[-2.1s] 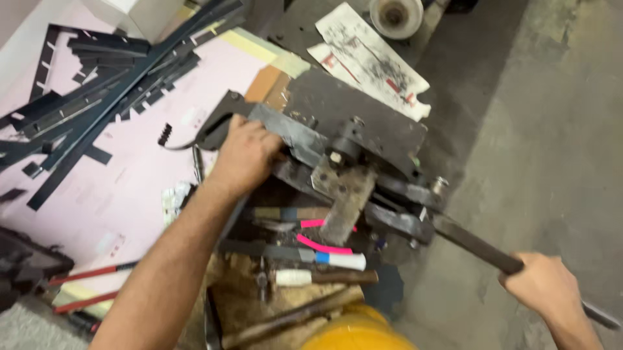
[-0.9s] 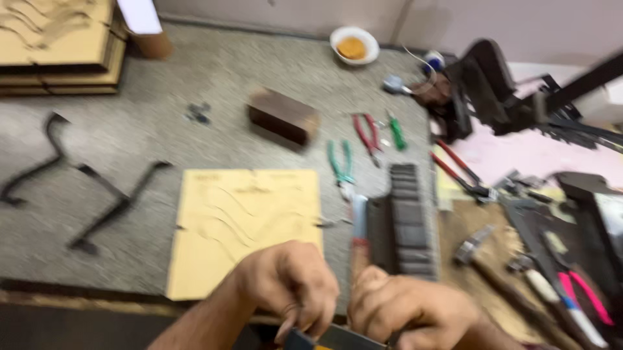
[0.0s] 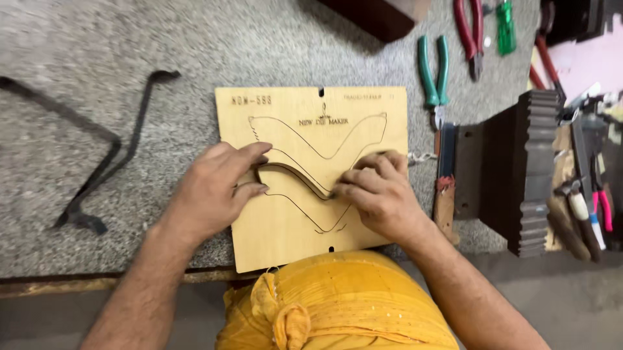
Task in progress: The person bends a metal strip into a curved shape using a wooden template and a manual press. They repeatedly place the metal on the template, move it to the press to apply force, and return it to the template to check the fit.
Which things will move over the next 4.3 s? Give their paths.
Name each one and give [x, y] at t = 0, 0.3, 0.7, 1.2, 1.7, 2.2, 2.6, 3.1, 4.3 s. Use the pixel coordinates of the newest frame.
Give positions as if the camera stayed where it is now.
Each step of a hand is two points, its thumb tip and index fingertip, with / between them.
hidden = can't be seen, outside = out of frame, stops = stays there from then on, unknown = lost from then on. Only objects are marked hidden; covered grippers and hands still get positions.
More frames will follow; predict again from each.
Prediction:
curved dark metal strip: [327, 195] [331, 194] [330, 192] [332, 194] [334, 195] [334, 198] [387, 216] [494, 228] [620, 111]
left hand: [266, 191]/[268, 145] [268, 188]/[272, 147] [270, 190]/[274, 146] [263, 192]/[278, 140] [256, 191]/[278, 147] [257, 194]/[276, 150] [318, 215]/[333, 178] [506, 204]/[503, 185] [591, 151]/[604, 151]
right hand: [353, 194]/[336, 188] [353, 198]/[336, 192] [353, 197]/[335, 192] [357, 197]/[339, 194] [359, 198]/[341, 196] [357, 200]/[341, 197] [400, 211]/[403, 213] [470, 237]/[485, 238] [595, 335]/[608, 349]

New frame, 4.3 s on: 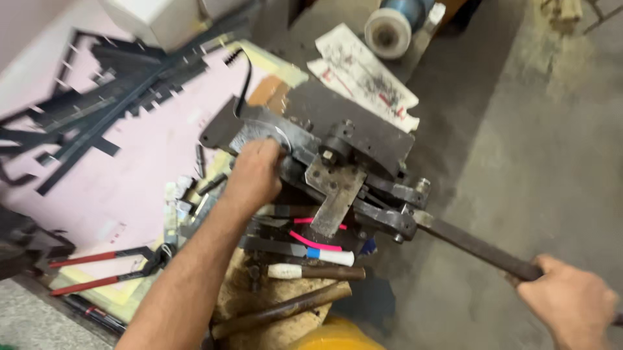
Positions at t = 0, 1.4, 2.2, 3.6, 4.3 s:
curved dark metal strip: [238, 114] [225, 119] outside outside outside
long steel press lever: [506, 261] [491, 268] hidden hidden hidden
left hand: [274, 163]/[278, 155] [275, 165]/[281, 154] outside outside outside
right hand: [504, 275]/[532, 273] [474, 278]/[491, 266] outside outside outside

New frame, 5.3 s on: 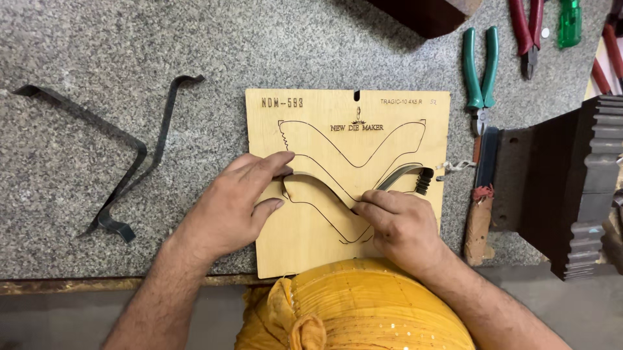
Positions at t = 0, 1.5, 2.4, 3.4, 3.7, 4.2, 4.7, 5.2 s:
curved dark metal strip: [352, 208] [357, 211] outside outside outside outside outside outside
left hand: [283, 204]/[289, 153] [293, 212]/[294, 155] [601, 264]/[588, 253] outside outside outside outside outside
right hand: [377, 221]/[356, 204] [382, 223]/[361, 206] outside outside outside outside outside outside

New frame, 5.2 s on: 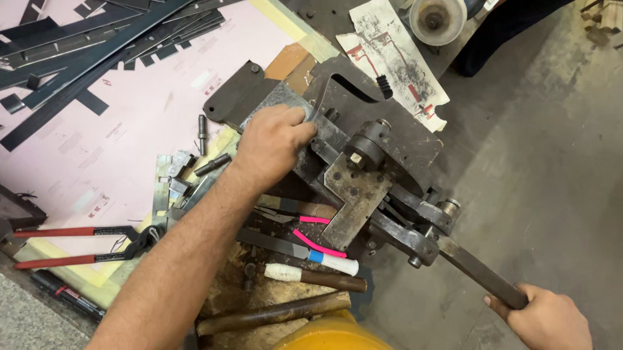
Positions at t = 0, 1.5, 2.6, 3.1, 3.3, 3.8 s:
curved dark metal strip: [333, 76] outside outside outside outside outside
left hand: [299, 139]/[305, 137] outside outside outside outside outside
right hand: [486, 300]/[509, 308] outside outside outside outside outside

